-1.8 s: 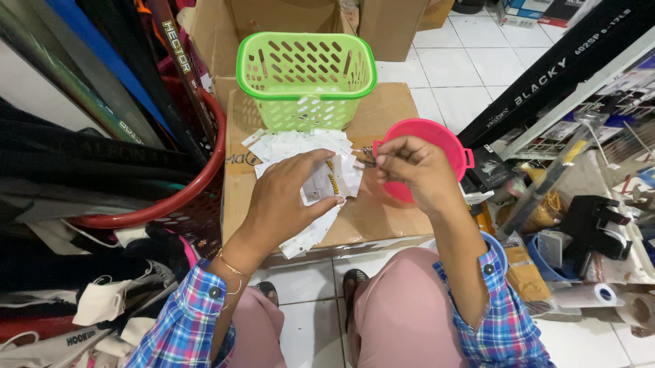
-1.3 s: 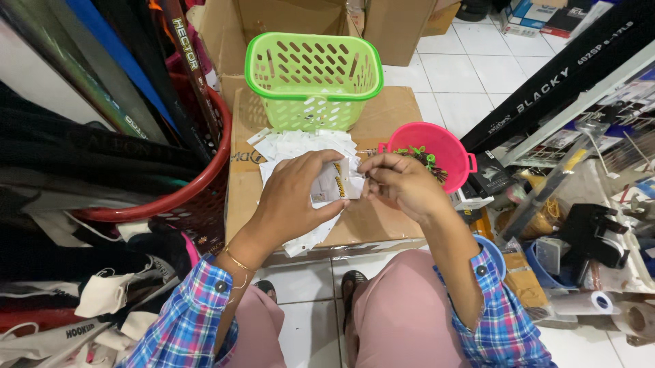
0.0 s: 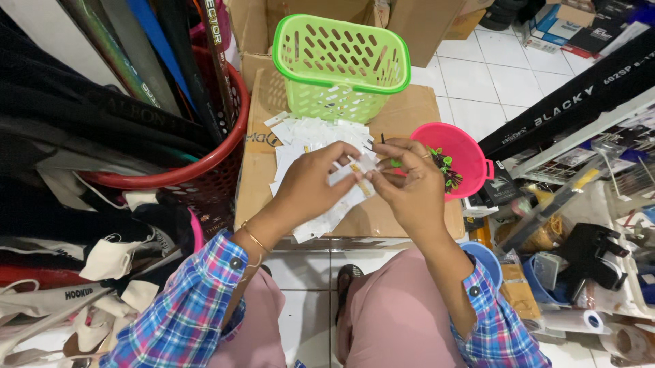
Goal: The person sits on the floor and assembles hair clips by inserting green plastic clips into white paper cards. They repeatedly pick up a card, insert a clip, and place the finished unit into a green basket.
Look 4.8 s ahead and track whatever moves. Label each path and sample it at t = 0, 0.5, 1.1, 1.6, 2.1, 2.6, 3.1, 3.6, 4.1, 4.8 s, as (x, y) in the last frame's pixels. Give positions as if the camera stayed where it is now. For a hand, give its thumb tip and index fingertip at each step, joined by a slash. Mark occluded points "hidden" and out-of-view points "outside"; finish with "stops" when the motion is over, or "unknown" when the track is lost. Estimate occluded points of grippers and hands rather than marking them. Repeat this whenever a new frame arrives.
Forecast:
bunch of small green and black clips: (390, 160) (392, 158) (393, 155) (395, 146) (380, 157) (376, 172) (371, 178) (370, 177) (369, 181) (360, 183)
left hand: (354, 176)/(361, 156) (363, 199)/(361, 150) (369, 192)/(363, 148) (362, 179)/(356, 139) (365, 186)/(363, 140) (364, 194)/(369, 147) (366, 200)/(372, 158) (365, 201)/(369, 155) (368, 201)/(374, 155) (370, 199)/(375, 153)
right hand: (369, 173)/(378, 145) (372, 169)/(382, 142) (375, 163)/(386, 135) (401, 152)/(400, 139) (387, 164)/(387, 151) (382, 168)/(378, 163) (375, 173)/(374, 165) (373, 182)/(376, 173) (369, 184)/(371, 176) (370, 182)/(373, 170)

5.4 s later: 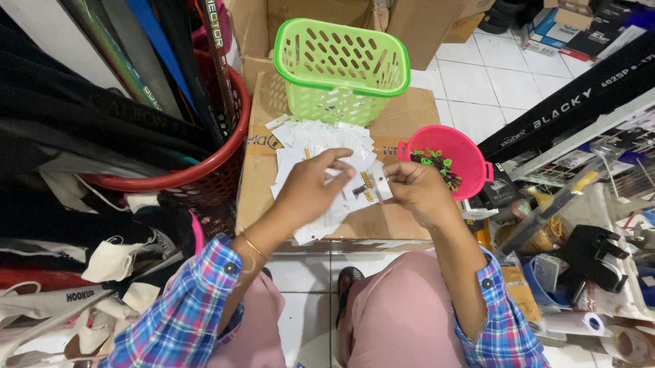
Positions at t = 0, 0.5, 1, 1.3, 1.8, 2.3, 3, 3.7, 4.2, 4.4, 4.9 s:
white card packet in clear sleeve: (364, 187) (363, 185) (363, 180) (366, 185) (373, 180) (368, 191) (366, 187) (363, 185) (357, 183) (352, 179) (375, 44)
bunch of small green and black clips: (362, 190) (360, 189) (352, 186) (357, 191) (369, 189) (361, 197) (361, 194) (359, 193) (351, 193) (347, 185) (367, 52)
left hand: (348, 175)/(350, 154) (348, 174)/(357, 161) (347, 170)/(353, 154) (360, 173)/(364, 155) (359, 179)/(360, 162) (363, 170)/(363, 169) (367, 168)/(362, 155) (358, 166)/(352, 171) (350, 166)/(346, 168) (343, 161)/(339, 159) (315, 139)/(312, 131)
right hand: (375, 184)/(376, 174) (383, 182)/(380, 172) (406, 157)/(369, 170) (367, 187)/(364, 175) (378, 169)/(380, 160) (379, 167)/(388, 146) (375, 176)/(379, 160) (376, 169)/(385, 182) (344, 169)/(349, 173) (353, 169)/(365, 178) (373, 58)/(386, 55)

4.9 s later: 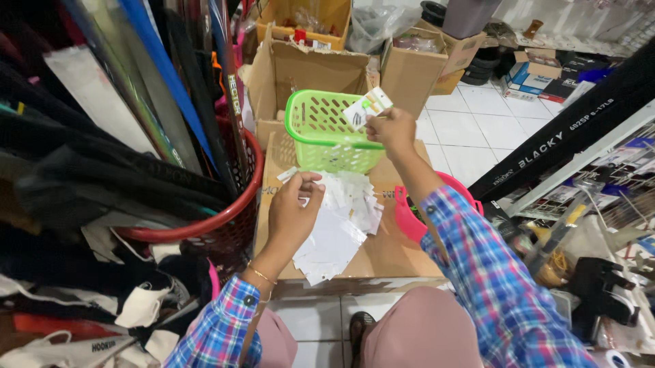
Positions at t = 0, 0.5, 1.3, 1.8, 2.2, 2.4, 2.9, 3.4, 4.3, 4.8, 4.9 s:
second white card packet in clear sleeve: hidden hidden hidden (327, 229) (337, 196) (347, 186) (354, 206) (353, 210) (358, 215) (352, 225) (351, 228)
left hand: (322, 188)/(319, 181) (320, 192)/(318, 183) (315, 185)/(313, 178) (316, 186)/(314, 180) (329, 182)/(330, 177) (331, 180)/(341, 185) (344, 204)/(345, 196) (349, 201)/(348, 195) (351, 211)/(349, 203) (358, 212)/(358, 215) (353, 200)/(362, 218)
right hand: (366, 119)/(376, 116) (359, 120)/(373, 112) (310, 263)/(302, 231) (312, 249)/(307, 246) (346, 191)/(344, 191) (369, 181)/(363, 180) (372, 189)/(365, 175) (350, 206)/(354, 191) (365, 197)/(364, 197) (366, 196)/(363, 197) (361, 200)/(357, 201)

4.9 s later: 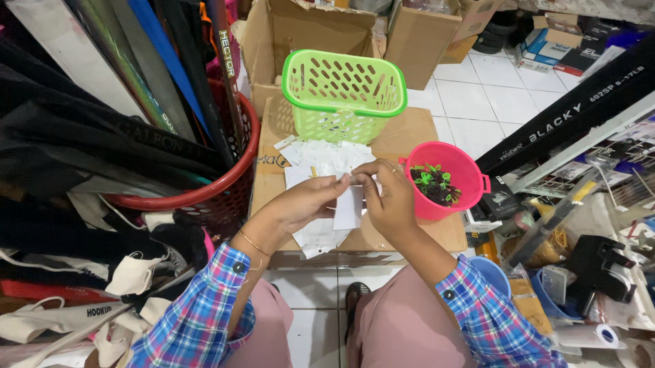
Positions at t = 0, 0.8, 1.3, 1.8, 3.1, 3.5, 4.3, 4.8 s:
second white card packet in clear sleeve: (348, 202) (345, 202) (335, 182) (337, 184) (357, 198) (350, 193) (357, 195) (346, 190)
left hand: (351, 173)/(361, 192) (355, 185)/(367, 202) (331, 151)/(357, 165) (341, 157)/(362, 172) (370, 219)/(371, 185) (367, 212)/(369, 181) (369, 215)/(368, 175) (360, 202)/(358, 168)
right hand: (360, 172)/(355, 174) (366, 171)/(360, 170) (342, 197)/(341, 184) (347, 188)/(349, 169) (365, 209)/(365, 214) (363, 202)/(360, 199) (355, 208)/(361, 213) (372, 194)/(367, 187)

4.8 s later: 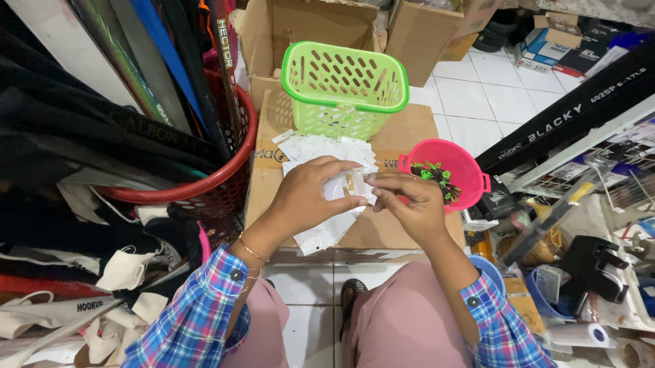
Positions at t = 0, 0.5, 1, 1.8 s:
second white card packet in clear sleeve: (348, 186) (342, 177) (335, 171) (336, 168)
left hand: (363, 200)/(360, 164) (363, 186)/(356, 164) (357, 181)/(352, 162) (357, 180)/(352, 162)
right hand: (374, 191)/(370, 184) (378, 188)/(374, 182) (436, 150)/(434, 145) (457, 167)/(455, 161)

